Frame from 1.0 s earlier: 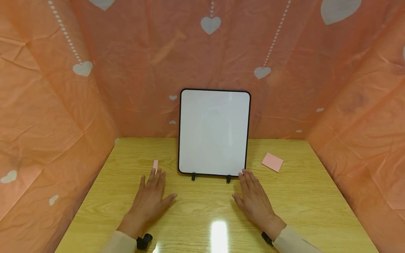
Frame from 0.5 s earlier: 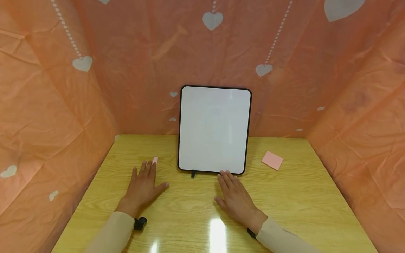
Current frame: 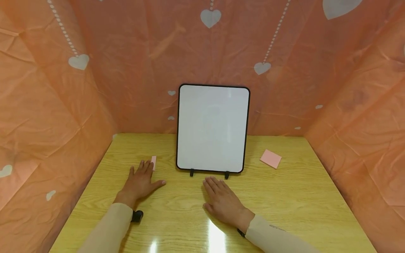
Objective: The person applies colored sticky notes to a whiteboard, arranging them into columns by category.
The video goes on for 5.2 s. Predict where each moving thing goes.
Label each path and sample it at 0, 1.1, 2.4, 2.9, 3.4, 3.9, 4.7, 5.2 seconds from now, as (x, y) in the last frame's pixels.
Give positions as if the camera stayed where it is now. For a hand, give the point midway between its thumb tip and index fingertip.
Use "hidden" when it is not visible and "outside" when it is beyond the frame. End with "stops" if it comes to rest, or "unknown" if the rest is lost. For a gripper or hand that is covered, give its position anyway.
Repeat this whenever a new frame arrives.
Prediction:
narrow pink sticky note pad: (153, 163) (179, 186) (202, 195) stops
left hand: (156, 171) (181, 195) (193, 199) (195, 203) (196, 204) unknown
right hand: (201, 193) (201, 198) (202, 210) (203, 212) (202, 209) (201, 205) (202, 203) (203, 201)

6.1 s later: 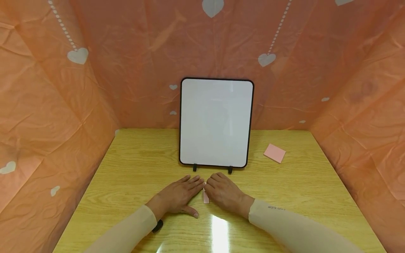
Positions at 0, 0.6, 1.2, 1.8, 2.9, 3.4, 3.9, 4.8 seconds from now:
single pink sticky note strip: hidden hidden hidden (205, 189) (205, 182) (206, 163) (206, 138) (201, 115)
left hand: (199, 199) (197, 198) (198, 213) stops
right hand: (206, 191) (206, 192) (204, 191) (204, 188) (205, 174) (206, 164) (207, 139) (201, 116)

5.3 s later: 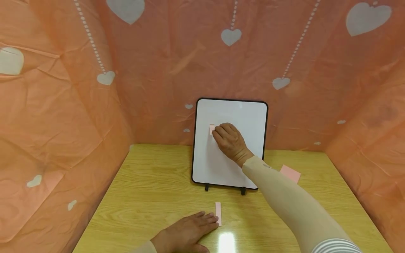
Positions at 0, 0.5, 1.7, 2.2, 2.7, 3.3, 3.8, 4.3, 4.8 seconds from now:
right hand: (213, 131) (213, 132) (212, 136) (210, 137) (210, 138) (208, 141) stops

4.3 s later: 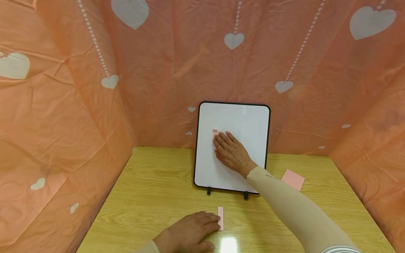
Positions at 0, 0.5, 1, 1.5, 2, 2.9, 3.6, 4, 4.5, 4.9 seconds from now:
left hand: (215, 235) (203, 161) (212, 147) (213, 145) (211, 141) (212, 138) (212, 139) (208, 138) unknown

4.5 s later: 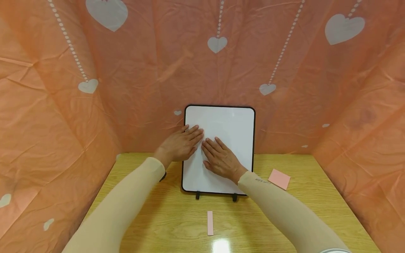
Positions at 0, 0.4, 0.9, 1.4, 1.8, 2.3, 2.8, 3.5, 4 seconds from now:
right hand: (201, 154) (201, 155) (201, 158) (203, 165) (208, 175) (215, 191) (217, 208) (211, 222) (210, 225)

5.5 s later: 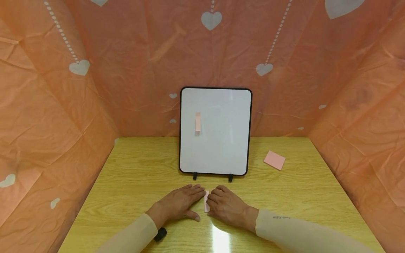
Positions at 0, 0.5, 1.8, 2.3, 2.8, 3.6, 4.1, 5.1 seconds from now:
right hand: (205, 208) (207, 205) (205, 210) (207, 209) (207, 206) (208, 201) stops

